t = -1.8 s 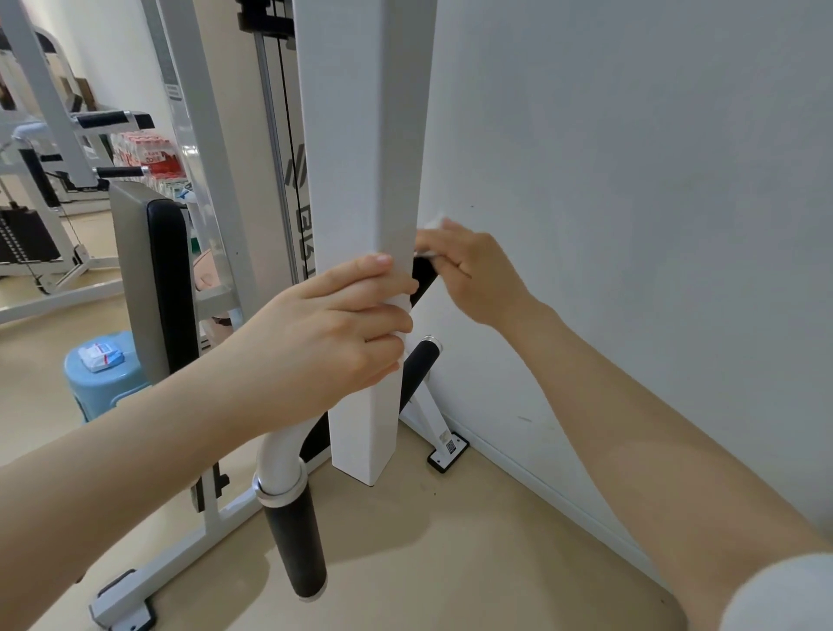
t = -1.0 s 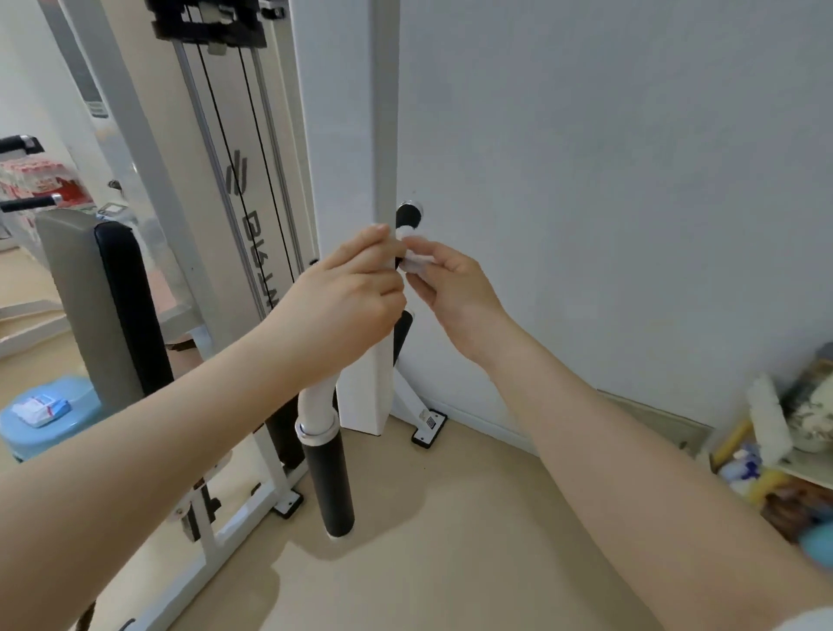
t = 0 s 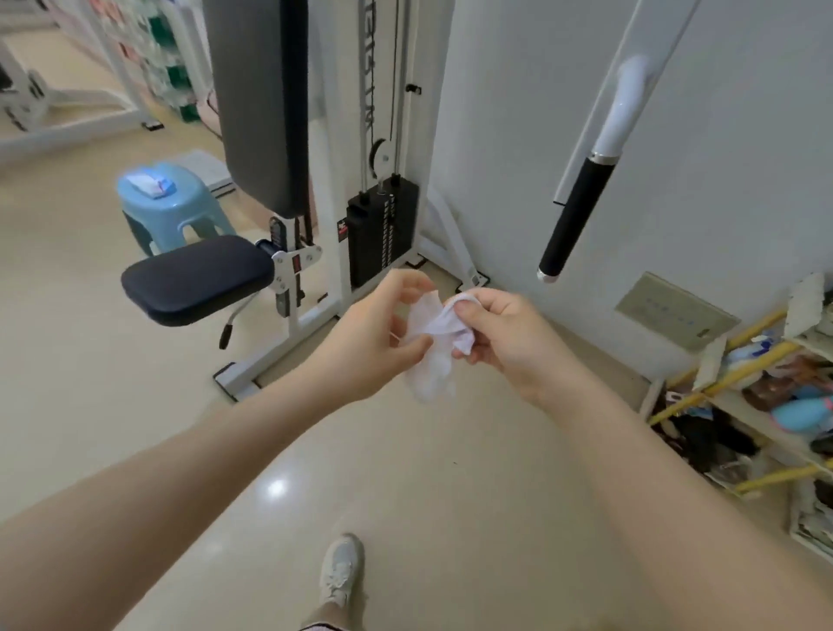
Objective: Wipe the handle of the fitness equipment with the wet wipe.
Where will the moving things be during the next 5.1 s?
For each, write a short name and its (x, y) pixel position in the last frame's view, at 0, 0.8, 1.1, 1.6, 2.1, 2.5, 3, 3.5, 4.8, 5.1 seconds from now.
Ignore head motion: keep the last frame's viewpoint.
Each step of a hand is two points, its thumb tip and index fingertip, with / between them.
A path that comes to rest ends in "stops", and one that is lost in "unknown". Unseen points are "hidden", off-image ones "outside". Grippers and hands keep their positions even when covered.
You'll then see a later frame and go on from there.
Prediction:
white wet wipe: (436, 341) outside outside outside outside outside outside outside outside outside
left hand: (431, 332)/(436, 287) outside outside outside outside outside outside outside outside outside
right hand: (456, 305)/(442, 320) outside outside outside outside outside outside outside outside outside

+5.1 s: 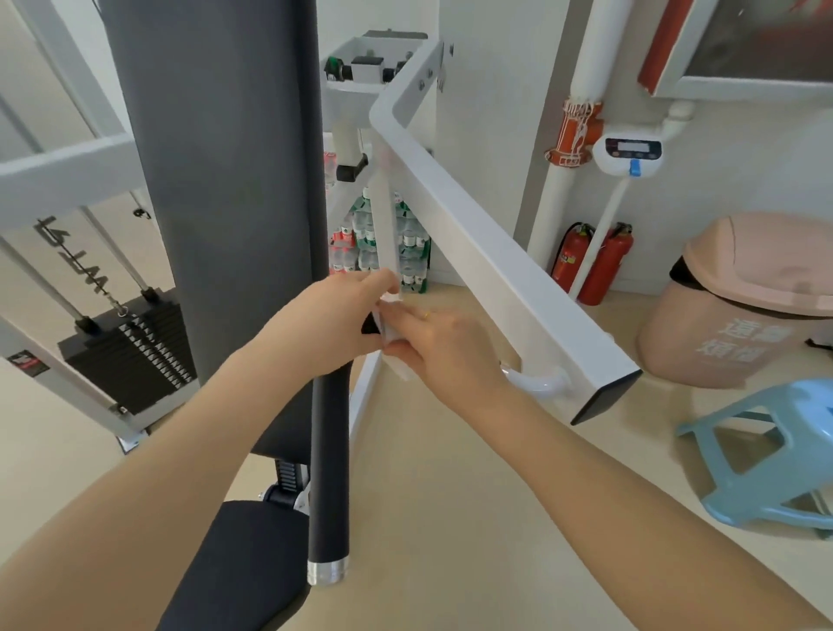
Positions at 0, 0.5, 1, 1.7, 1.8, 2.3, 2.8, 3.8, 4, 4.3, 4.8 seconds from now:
white wet wipe: (388, 325) (335, 329) (299, 399) (340, 452) (328, 440) (328, 485) (304, 442) (392, 319) (424, 311) (358, 303) (325, 327)
left hand: (397, 333)/(403, 291) (340, 369)/(341, 356) (285, 350)/(327, 341) (339, 367)/(358, 319) (338, 366)/(358, 318) (338, 361)/(355, 332) (324, 338)/(351, 351) (342, 343)/(362, 306) (343, 346)/(358, 319) (345, 344)/(341, 287) (341, 354)/(369, 320)
right hand: (392, 349)/(385, 309) (352, 345)/(324, 332) (322, 430)/(294, 416) (352, 402)/(323, 405) (342, 381)/(308, 375) (327, 474)/(331, 426) (276, 511)/(295, 468) (395, 361)/(381, 301) (432, 344)/(424, 301) (363, 331)/(366, 311) (320, 361)/(316, 329)

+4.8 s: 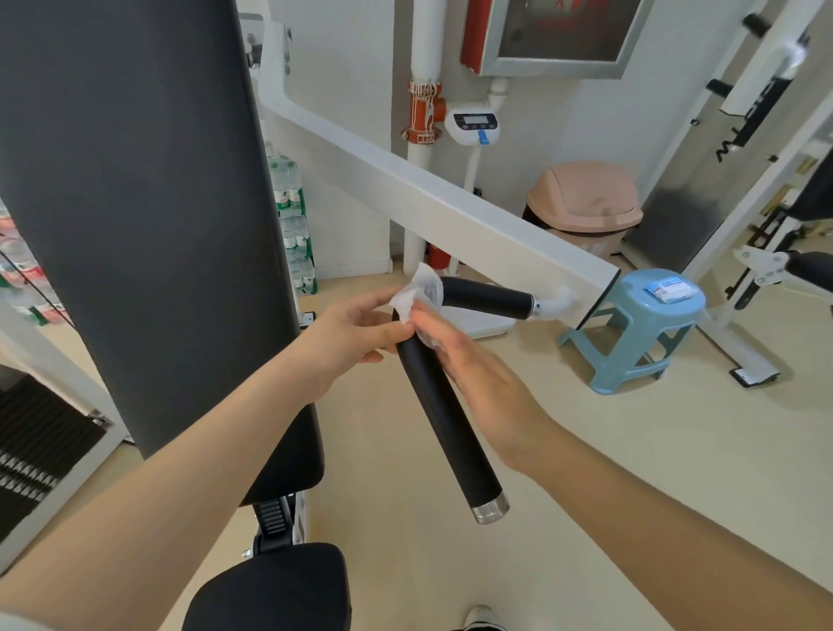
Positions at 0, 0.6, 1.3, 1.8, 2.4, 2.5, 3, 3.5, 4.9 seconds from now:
white wet wipe: (418, 297) (447, 359) (421, 374) (468, 473) (436, 479) (414, 435) (427, 277) (498, 295) (448, 320)
left hand: (415, 326)/(415, 291) (414, 325)/(407, 265) (419, 355)/(400, 299) (419, 359)/(400, 305) (388, 346)/(395, 324) (379, 344)/(387, 325) (384, 304)/(392, 290) (415, 323)/(408, 276) (417, 326)/(405, 311)
right hand: (432, 327)/(400, 304) (441, 361)/(444, 340) (431, 380)/(437, 376) (473, 488)/(470, 458) (445, 502)/(466, 480) (429, 469)/(451, 453) (443, 276)/(434, 283) (508, 295)/(506, 281) (456, 321)/(440, 305)

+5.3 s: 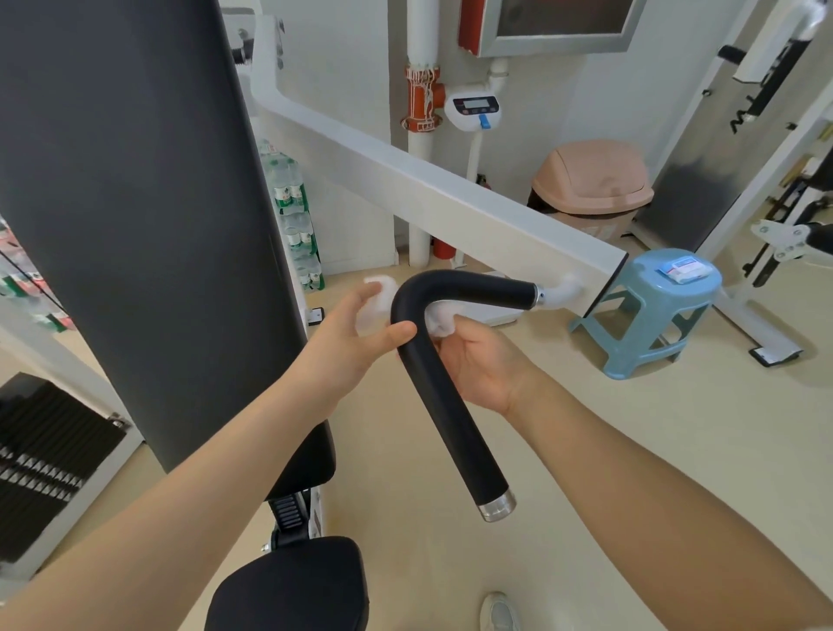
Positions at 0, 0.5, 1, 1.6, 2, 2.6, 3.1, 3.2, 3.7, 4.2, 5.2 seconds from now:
white wet wipe: (435, 316) (419, 431) (528, 495) outside outside outside outside outside outside outside outside
left hand: (415, 317)/(382, 272) (412, 326)/(389, 306) (405, 418)/(407, 393) outside outside outside outside outside outside outside outside
right hand: (423, 312)/(394, 310) (438, 374)/(413, 397) (505, 451)/(515, 476) outside outside outside outside outside outside outside outside

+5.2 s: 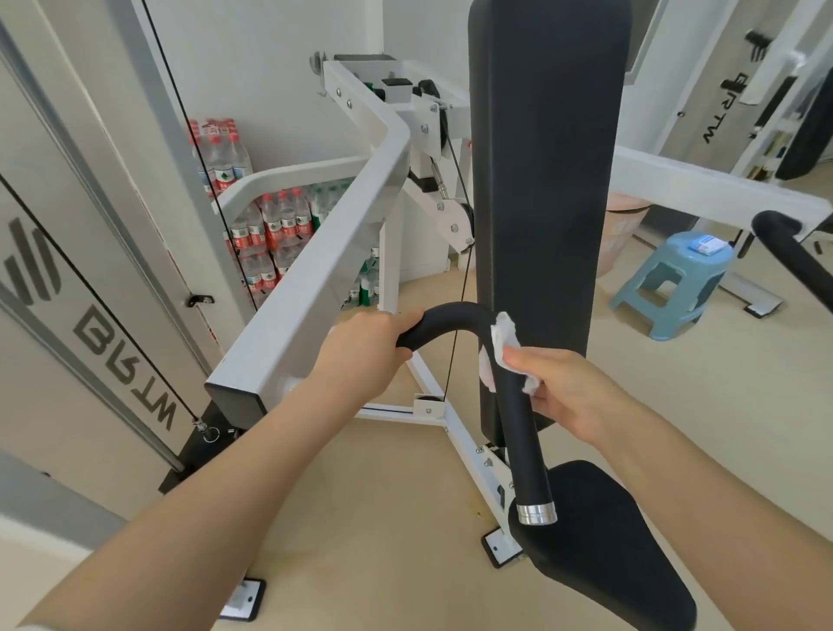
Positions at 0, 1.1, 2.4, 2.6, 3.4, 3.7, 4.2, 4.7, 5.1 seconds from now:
white wet wipe: (508, 349) (534, 409) (428, 329) (340, 392) (464, 324) (427, 313) (494, 318) (503, 328) (485, 412)
left hand: (406, 339)/(421, 311) (505, 398)/(480, 376) (384, 319)/(397, 308) (332, 331)/(354, 318) (422, 338)/(435, 312) (422, 336)/(414, 333) (422, 334)/(430, 312) (413, 333)/(425, 306) (446, 359)/(466, 323)
right hand: (492, 353)/(488, 355) (530, 409)/(509, 407) (442, 325)/(421, 298) (366, 382)/(349, 369) (483, 345)/(481, 289) (423, 314)/(439, 287) (486, 309)/(473, 324) (505, 334)/(494, 307) (511, 415)/(482, 408)

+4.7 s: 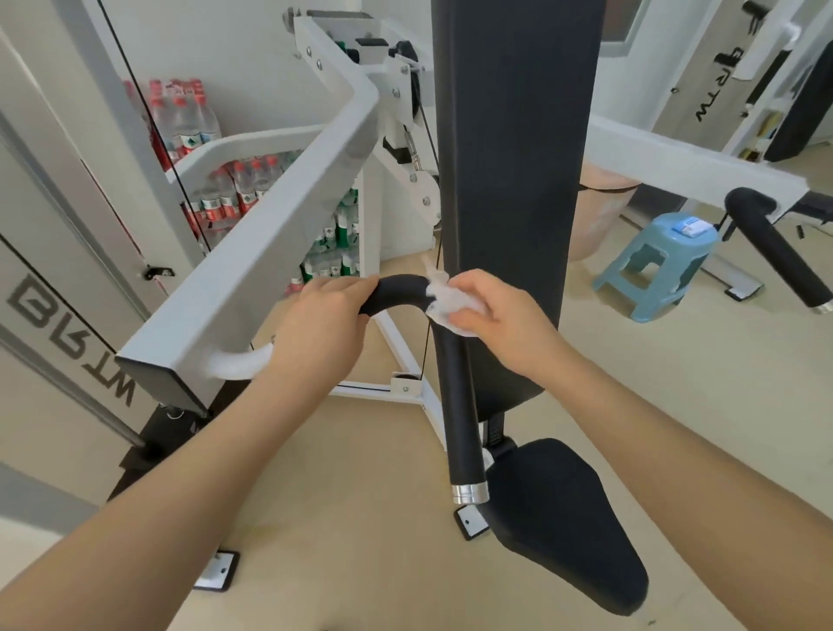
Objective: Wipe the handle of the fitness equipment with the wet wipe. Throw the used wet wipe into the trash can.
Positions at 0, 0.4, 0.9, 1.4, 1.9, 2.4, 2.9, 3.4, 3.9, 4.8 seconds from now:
white wet wipe: (450, 303) (426, 390) (475, 403) (483, 398) (439, 393) (480, 459) (686, 527) outside outside outside
left hand: (355, 307)/(370, 279) (384, 335)/(407, 296) (466, 427)/(460, 377) (463, 452)/(459, 381) (442, 462)/(451, 419) (437, 462)/(451, 421) (693, 528)/(697, 477) outside outside (832, 169)/outside
right hand: (451, 309)/(442, 281) (450, 394)/(425, 386) (472, 421)/(436, 407) (469, 398)/(449, 388) (464, 411)/(444, 399) (477, 465)/(448, 452) (686, 525)/(679, 506) outside outside outside

